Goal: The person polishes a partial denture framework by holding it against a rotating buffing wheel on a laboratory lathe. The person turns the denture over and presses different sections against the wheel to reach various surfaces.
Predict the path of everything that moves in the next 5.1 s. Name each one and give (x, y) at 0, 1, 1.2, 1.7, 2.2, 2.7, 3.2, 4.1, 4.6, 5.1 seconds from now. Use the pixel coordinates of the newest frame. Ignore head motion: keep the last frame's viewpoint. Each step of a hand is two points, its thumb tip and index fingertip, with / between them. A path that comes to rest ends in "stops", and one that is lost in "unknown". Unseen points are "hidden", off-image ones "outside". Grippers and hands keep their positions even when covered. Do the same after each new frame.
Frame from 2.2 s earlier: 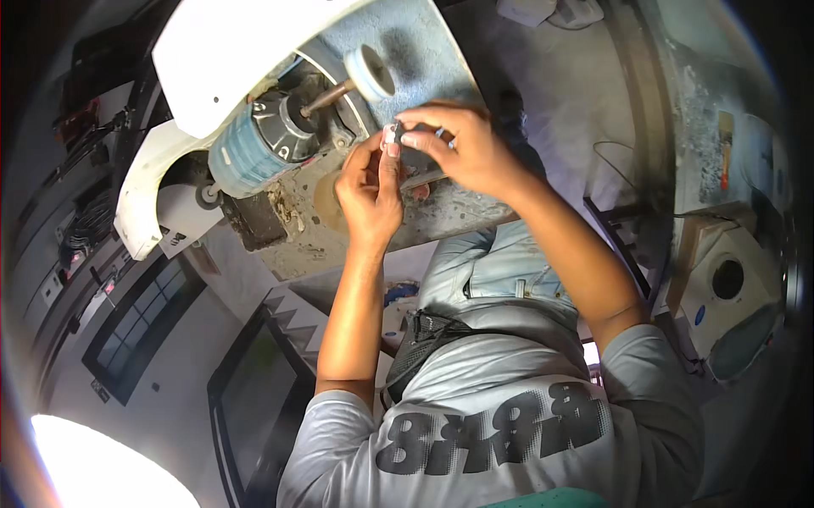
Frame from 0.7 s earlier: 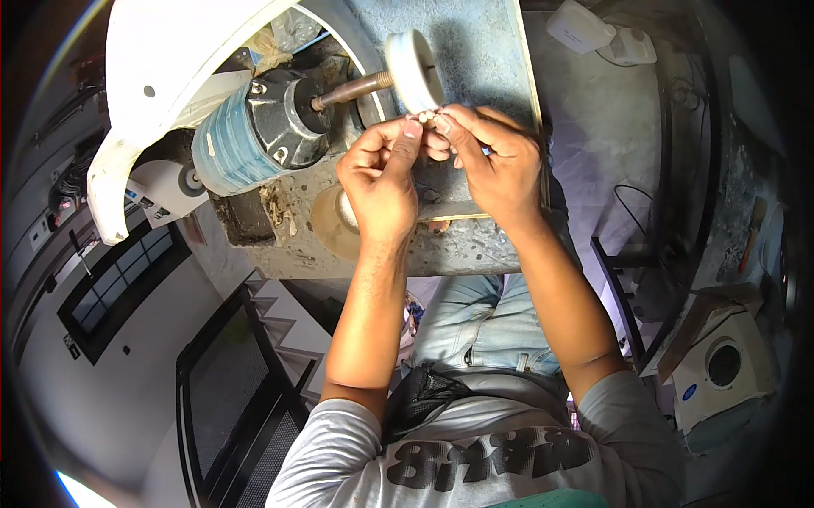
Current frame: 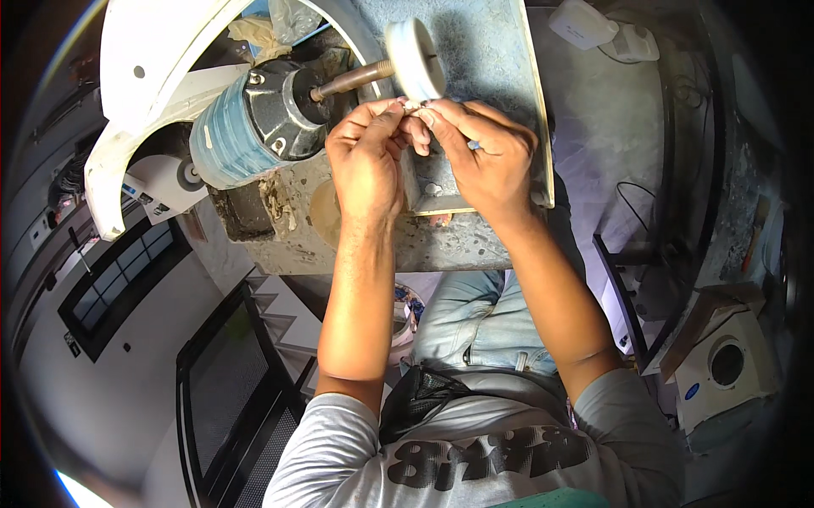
partial denture with metal framework: (412, 105) (418, 110) (424, 109) stops
left hand: (393, 106)/(411, 107) (402, 118)/(416, 115) (408, 123)/(422, 121) (416, 124)/(431, 121) (414, 126)/(428, 120) (413, 127)/(425, 117) (411, 125)/(423, 116) (413, 123)/(418, 110) (411, 122)/(418, 112) (417, 122)/(425, 115)

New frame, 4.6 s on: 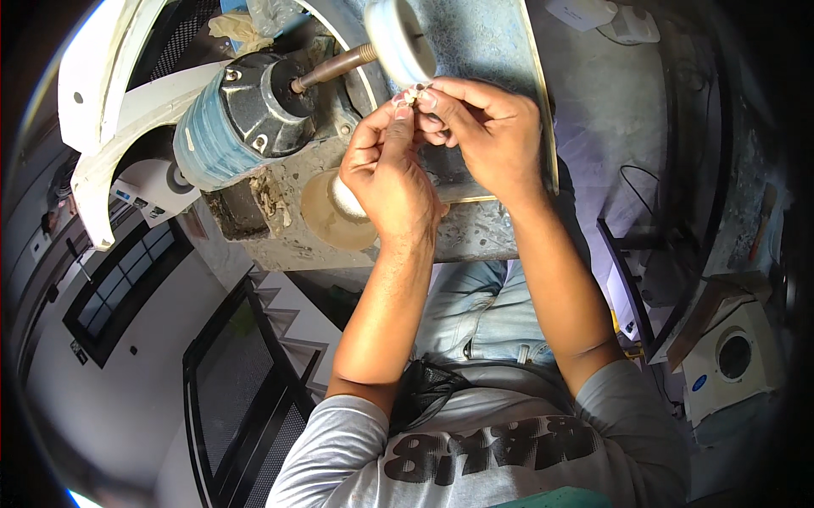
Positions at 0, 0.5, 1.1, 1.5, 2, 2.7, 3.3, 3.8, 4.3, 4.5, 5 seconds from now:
partial denture with metal framework: (411, 94) (415, 94) (407, 90) (401, 90) (415, 91) (423, 88) (429, 89) (428, 86) (400, 99) (403, 122) (422, 118)
left hand: (400, 109)/(407, 97) (406, 108)/(415, 101) (389, 96)/(399, 88) (379, 90)/(393, 88) (394, 83)/(414, 94) (398, 84)/(421, 92) (403, 95)/(427, 104) (401, 90)/(427, 101) (372, 97)/(395, 106) (379, 117)/(396, 122) (396, 111)/(411, 116)
right hand: (434, 95)/(426, 86) (436, 92)/(427, 88) (433, 96)/(430, 87) (425, 96)/(428, 86) (438, 90)/(435, 87) (448, 80)/(438, 80) (455, 89)/(447, 89) (449, 82)/(443, 81) (434, 110)/(431, 103) (446, 132)/(445, 117) (454, 123)/(449, 113)

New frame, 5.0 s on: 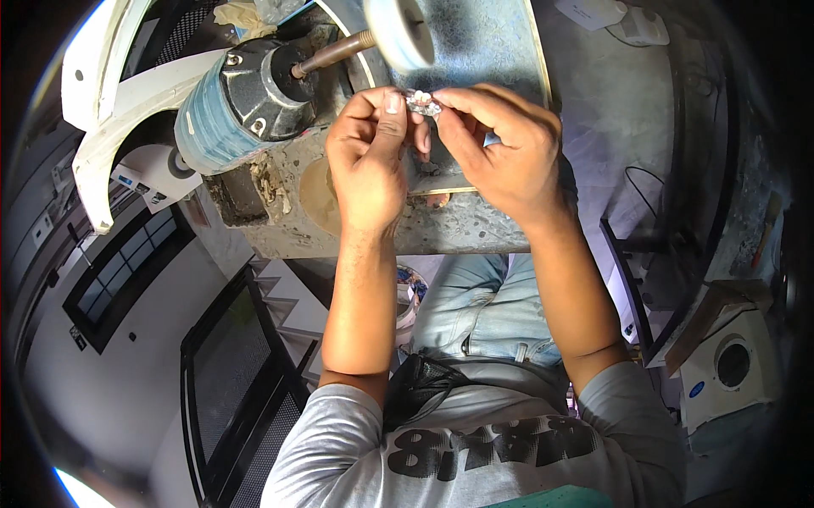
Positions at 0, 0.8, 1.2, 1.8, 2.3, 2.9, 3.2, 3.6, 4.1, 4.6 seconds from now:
partial denture with metal framework: (422, 104) (420, 73) (419, 74) (426, 70) (418, 75) (408, 75) (421, 72) (422, 70) (424, 77) (425, 70)
left hand: (396, 97)/(411, 103) (391, 70)/(410, 80) (398, 79)/(405, 74) (420, 72)/(429, 83) (407, 74)/(415, 80) (396, 74)/(405, 78) (412, 73)/(423, 81) (422, 73)/(431, 78) (414, 77)/(411, 79) (424, 75)/(424, 81)
right hand: (454, 110)/(449, 100) (439, 77)/(437, 68) (435, 70)/(429, 63) (447, 61)/(442, 58) (434, 70)/(430, 71) (429, 75)/(424, 78) (446, 68)/(435, 72) (450, 67)/(444, 76) (449, 73)/(442, 71) (448, 66)/(442, 72)

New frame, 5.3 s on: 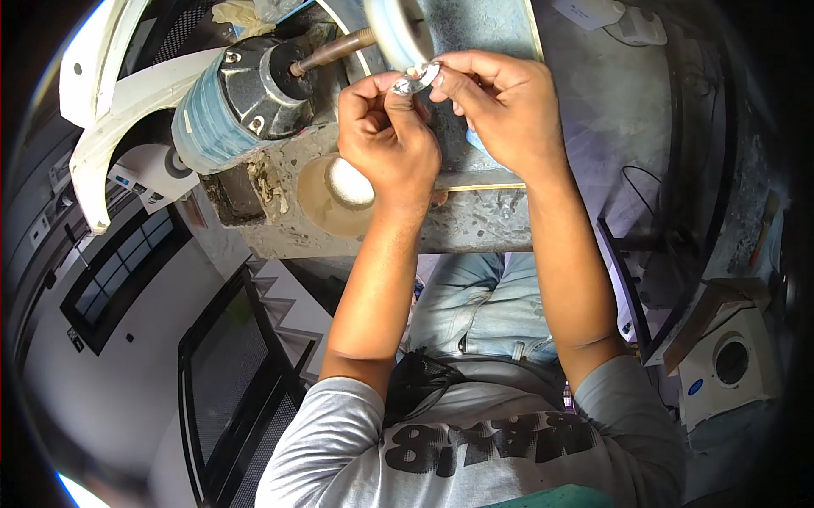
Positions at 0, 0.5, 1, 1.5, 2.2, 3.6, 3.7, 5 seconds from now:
partial denture with metal framework: (416, 80) (430, 68) (438, 64) (440, 62) (437, 141) (428, 130) (428, 130) (434, 80)
left hand: (400, 82)/(398, 84) (418, 81)/(411, 87) (430, 82)/(423, 88) (435, 79)/(426, 83) (414, 134)/(408, 127) (409, 123)/(394, 113) (409, 123)/(394, 113) (429, 94)/(419, 93)
right hand: (439, 74)/(433, 63) (444, 69)/(437, 68) (451, 64)/(441, 63) (452, 62)/(443, 61) (468, 137)/(460, 120) (460, 123)/(457, 108) (460, 123)/(457, 107) (455, 64)/(445, 67)

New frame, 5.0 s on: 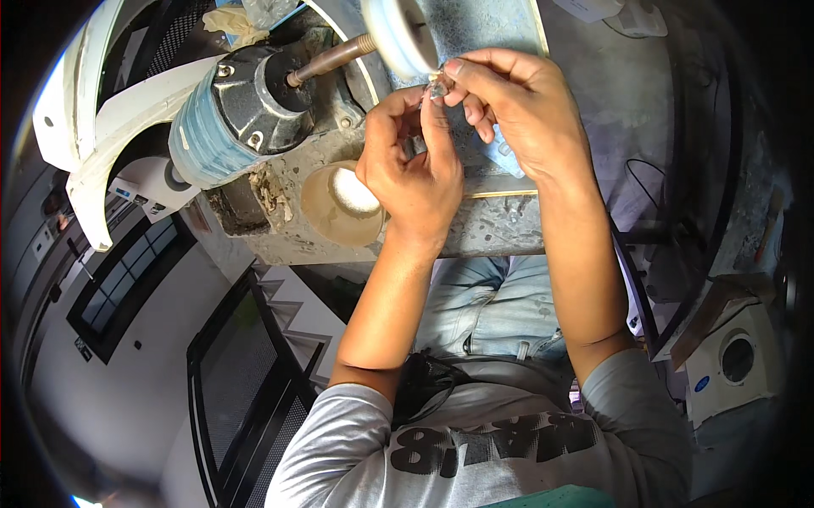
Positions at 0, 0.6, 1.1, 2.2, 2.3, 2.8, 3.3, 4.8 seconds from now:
partial denture with metal framework: (436, 85) (438, 86) (407, 149) (381, 167) (379, 166) (377, 160) (378, 147) (439, 82)
blue polishing compound block: (504, 154) (504, 154) (480, 121) (453, 101) (453, 101) (450, 96) (446, 90) (479, 123)
left hand: (432, 101)/(421, 100) (425, 104)/(419, 104) (416, 153)/(406, 145) (394, 174)/(386, 152) (393, 173)/(384, 152) (388, 167)/(383, 147) (391, 150)/(382, 140) (444, 92)/(438, 104)
right hand: (458, 68)/(447, 71) (464, 80)/(468, 78) (473, 136)/(490, 98) (450, 114)/(458, 73) (448, 113)/(457, 73) (440, 105)/(457, 68) (433, 104)/(457, 70) (446, 58)/(442, 57)

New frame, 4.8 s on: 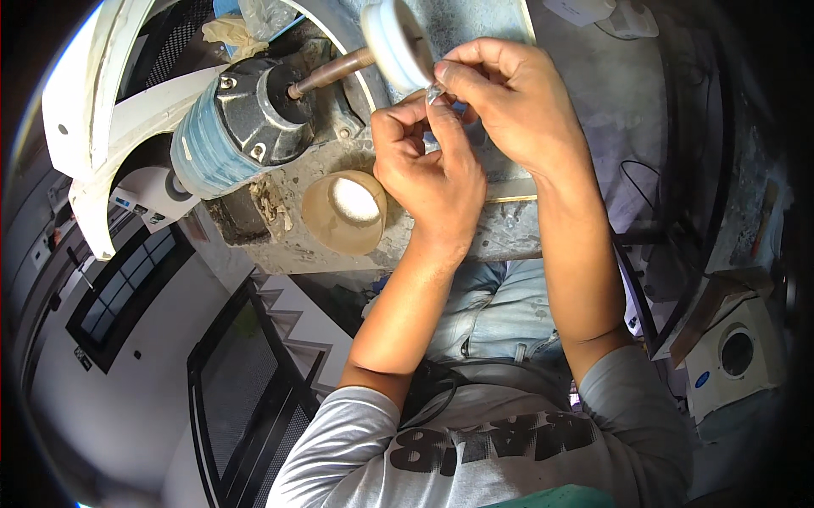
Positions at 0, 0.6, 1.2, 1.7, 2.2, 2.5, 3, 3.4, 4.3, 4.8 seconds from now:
partial denture with metal framework: (435, 93) (432, 112) (431, 93) (428, 90) (425, 86) (417, 95) (427, 87) (431, 80) (428, 134) (426, 138)
left hand: (440, 103)/(435, 115) (427, 121)/(423, 121) (419, 101)/(422, 98) (418, 98)/(422, 99) (417, 95)/(424, 95) (415, 103)/(416, 102) (419, 99)/(416, 101) (424, 95)/(423, 97) (405, 131)/(400, 122) (411, 133)/(405, 120)
right hand: (442, 69)/(438, 69) (451, 88)/(445, 91) (455, 90)/(448, 86) (449, 85)/(438, 83) (448, 82)/(438, 87) (442, 93)/(432, 94) (446, 86)/(437, 86) (452, 80)/(442, 79) (458, 133)/(447, 116) (459, 139)/(453, 125)

